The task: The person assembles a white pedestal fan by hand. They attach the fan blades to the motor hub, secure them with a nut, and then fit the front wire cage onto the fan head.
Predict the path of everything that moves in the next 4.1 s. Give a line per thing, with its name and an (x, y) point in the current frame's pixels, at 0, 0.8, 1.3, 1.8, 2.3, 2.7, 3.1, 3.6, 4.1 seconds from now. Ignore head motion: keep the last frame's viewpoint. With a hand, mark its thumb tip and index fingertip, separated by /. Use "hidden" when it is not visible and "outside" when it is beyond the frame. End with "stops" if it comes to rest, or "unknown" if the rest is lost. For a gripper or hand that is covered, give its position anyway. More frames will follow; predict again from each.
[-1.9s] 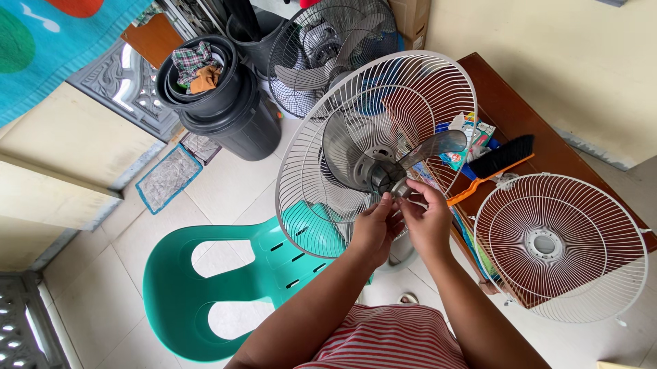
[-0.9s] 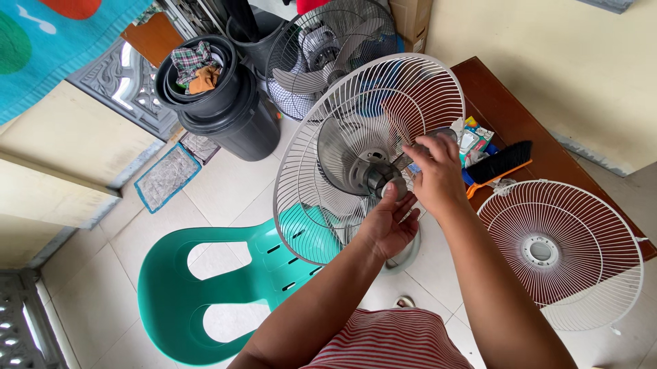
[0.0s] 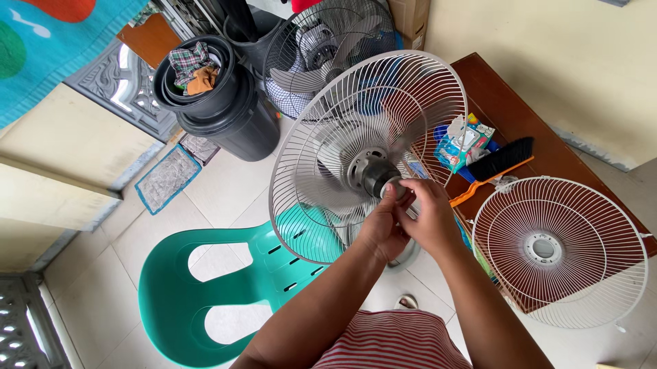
white pedestal fan: (369, 157) (368, 160) (366, 159) (365, 158) (368, 159) (369, 161) (365, 161) (363, 169) (366, 168)
left hand: (385, 185)/(407, 187) (388, 185)/(400, 190) (388, 182)/(400, 191) (386, 183)/(401, 189) (380, 185)/(396, 194) (372, 187)/(386, 200) (369, 188)/(384, 200) (369, 195)/(349, 184) (367, 193)/(361, 189)
right hand: (397, 205)/(403, 181) (414, 192)/(406, 169) (420, 195)/(418, 179) (420, 205)/(414, 197) (390, 201)/(401, 181) (394, 205)/(396, 180) (382, 206)/(396, 180) (381, 212)/(395, 183) (385, 199)/(409, 187)

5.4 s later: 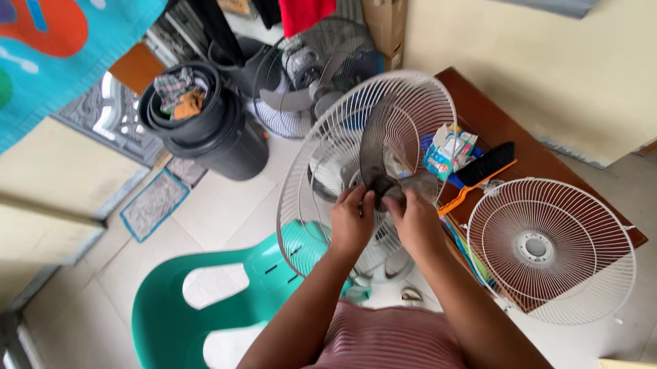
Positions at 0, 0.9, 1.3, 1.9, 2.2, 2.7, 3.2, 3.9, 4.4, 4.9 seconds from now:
gray fan blade nut: (391, 198) (400, 184) (398, 186) stops
white pedestal fan: (368, 172) (399, 146) (397, 149) (392, 153) stops
right hand: (384, 201)/(401, 185) (387, 212)/(409, 174) (393, 209)/(406, 176) (389, 198)/(409, 164) (389, 195)/(422, 153) (387, 194)/(413, 203) (384, 193)/(407, 202) stops

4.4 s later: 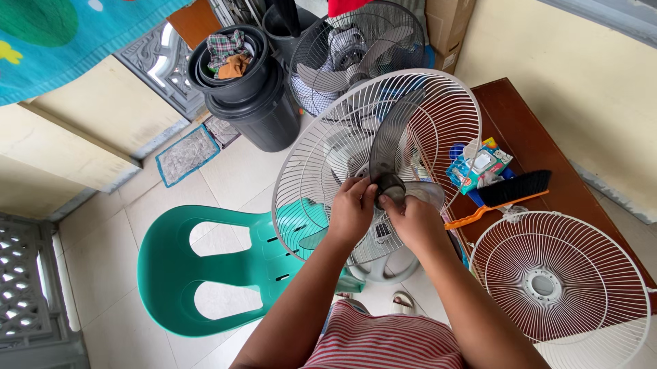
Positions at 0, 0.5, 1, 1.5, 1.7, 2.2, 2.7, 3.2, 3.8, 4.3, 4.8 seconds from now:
gray fan blade nut: (393, 195) (394, 194) (395, 196) (383, 211) stops
translucent gray fan blades: (386, 181) (387, 181) (388, 182) (384, 197) stops
white front wire cage: (550, 287) (550, 287) (550, 287) (550, 287) (550, 287) (550, 287) (550, 287) (550, 287) (550, 287) (550, 287) (566, 284)
white pedestal fan: (377, 166) (379, 165) (381, 167) (384, 171) (388, 167) (386, 156) (391, 161) (404, 187) (391, 184) stops
left hand: (374, 186)/(372, 178) (373, 186)/(370, 178) (374, 186)/(372, 180) (367, 275)/(355, 270) (344, 262)/(329, 242) (334, 229)/(333, 207) (333, 217)/(336, 198) (339, 220)/(344, 205) (401, 286)/(404, 288) (480, 358)/(487, 348) (552, 355)/(559, 357)
right hand: (381, 198)/(401, 216) (382, 201)/(404, 210) (384, 205)/(405, 212) (440, 218)/(455, 207) (439, 218)/(443, 211) (439, 226)/(444, 216) (434, 240)/(441, 234) (439, 250)/(442, 248) (472, 320)/(471, 322) outside outside

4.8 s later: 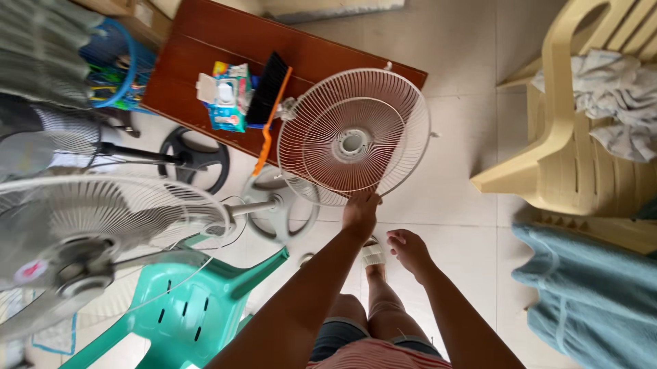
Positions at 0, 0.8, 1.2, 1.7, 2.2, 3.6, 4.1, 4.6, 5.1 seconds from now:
white front wire cage: (353, 138) (326, 287) (264, 298) (224, 352) (194, 338) (73, 307) (68, 313) (56, 324) (53, 322)
white pedestal fan: (90, 243) (90, 243) (90, 243) (90, 243) (90, 243) (51, 260) (47, 268) (37, 276) (40, 282)
left hand: (374, 202)/(378, 198) (203, 309)/(202, 291) outside/(221, 362) outside outside outside outside outside outside
right hand: (390, 240)/(387, 236) (314, 272)/(342, 272) (363, 311)/(363, 333) outside/(226, 359) (155, 315)/(174, 292) outside/(16, 189) outside/(41, 183) outside/(40, 181) (37, 219)/(55, 170)

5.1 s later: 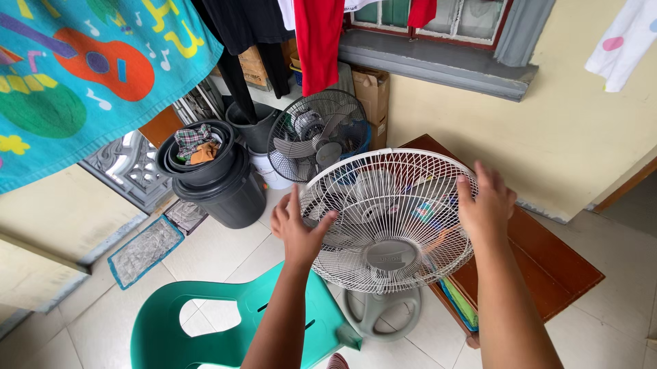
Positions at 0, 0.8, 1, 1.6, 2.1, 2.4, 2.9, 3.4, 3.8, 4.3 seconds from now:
white front wire cage: (390, 228) (396, 220) (392, 222) (393, 217) (400, 225) (407, 227) (419, 232) (417, 259) (407, 253) (401, 263)
white pedestal fan: (384, 205) (384, 208) (380, 210) (382, 206) (395, 216) (407, 220) (425, 226) (408, 227) (399, 224) (393, 227)
left hand: (333, 216)/(293, 189) (293, 230)/(298, 226) (287, 227)/(293, 224) (288, 216)/(283, 216) (424, 197)/(398, 150) (460, 205)/(434, 148) (471, 212)/(443, 166) (389, 259)/(364, 241) (279, 260)/(287, 251) (289, 260)/(296, 256)
right hand: (464, 177)/(480, 165) (493, 225)/(487, 208) (488, 227)/(483, 212) (493, 227)/(487, 214) (504, 218)/(494, 212) (508, 223)/(503, 215) (506, 230)/(506, 218) (509, 248)/(530, 236) (511, 256)/(507, 252) (501, 266)/(492, 255)

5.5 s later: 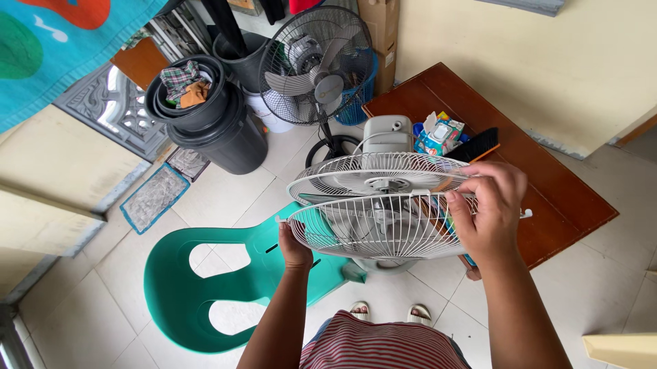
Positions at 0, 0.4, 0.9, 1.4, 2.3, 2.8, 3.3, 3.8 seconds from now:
white front wire cage: (395, 225) (405, 238) (406, 220) (403, 214) (411, 216) (412, 213) stops
left hand: (281, 223)/(297, 217) (330, 217)/(320, 205) (389, 179)/(387, 172) (385, 167)/(383, 166) (385, 184)/(383, 174) (385, 186)/(384, 178) (382, 180)/(382, 170) (390, 175)/(390, 164)
right hand: (447, 190)/(459, 191) (400, 210)/(417, 212) (413, 180)/(423, 181) (427, 177)/(441, 174) (441, 182)/(456, 184) (444, 178)/(459, 176) (444, 179)/(460, 178) (450, 174)/(462, 175)

